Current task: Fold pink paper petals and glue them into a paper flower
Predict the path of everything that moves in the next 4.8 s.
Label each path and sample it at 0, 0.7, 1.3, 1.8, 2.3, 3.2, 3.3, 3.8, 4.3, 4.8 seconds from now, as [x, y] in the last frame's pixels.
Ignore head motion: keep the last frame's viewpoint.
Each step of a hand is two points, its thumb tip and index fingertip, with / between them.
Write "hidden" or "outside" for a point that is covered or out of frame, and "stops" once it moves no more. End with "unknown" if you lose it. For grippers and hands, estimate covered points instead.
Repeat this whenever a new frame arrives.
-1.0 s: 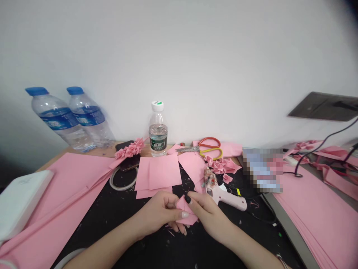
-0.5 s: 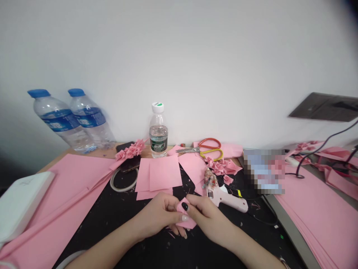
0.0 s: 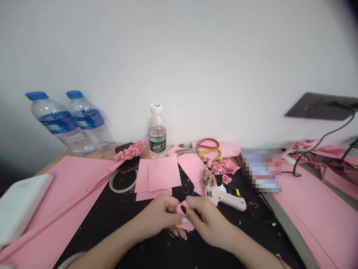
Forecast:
small folded pink paper: [185, 216] [182, 205] [180, 199] [180, 196] [182, 198] [182, 200] [182, 198] [182, 196] [182, 201] [182, 202]
left hand: [189, 220]/[184, 224] [188, 209]/[185, 211] [180, 190]/[185, 185] [181, 193]/[183, 181] [181, 194]/[186, 184] [186, 202]/[189, 182] [186, 202]/[187, 181] [184, 197]/[184, 180] [185, 199]/[190, 194] [185, 197]/[191, 195]
right hand: [185, 208]/[195, 219] [187, 200]/[191, 211] [192, 202]/[183, 200] [186, 205]/[185, 189] [190, 198]/[185, 188] [190, 201]/[182, 190] [191, 201]/[182, 190] [196, 195]/[186, 190] [193, 197]/[187, 195] [194, 199]/[185, 195]

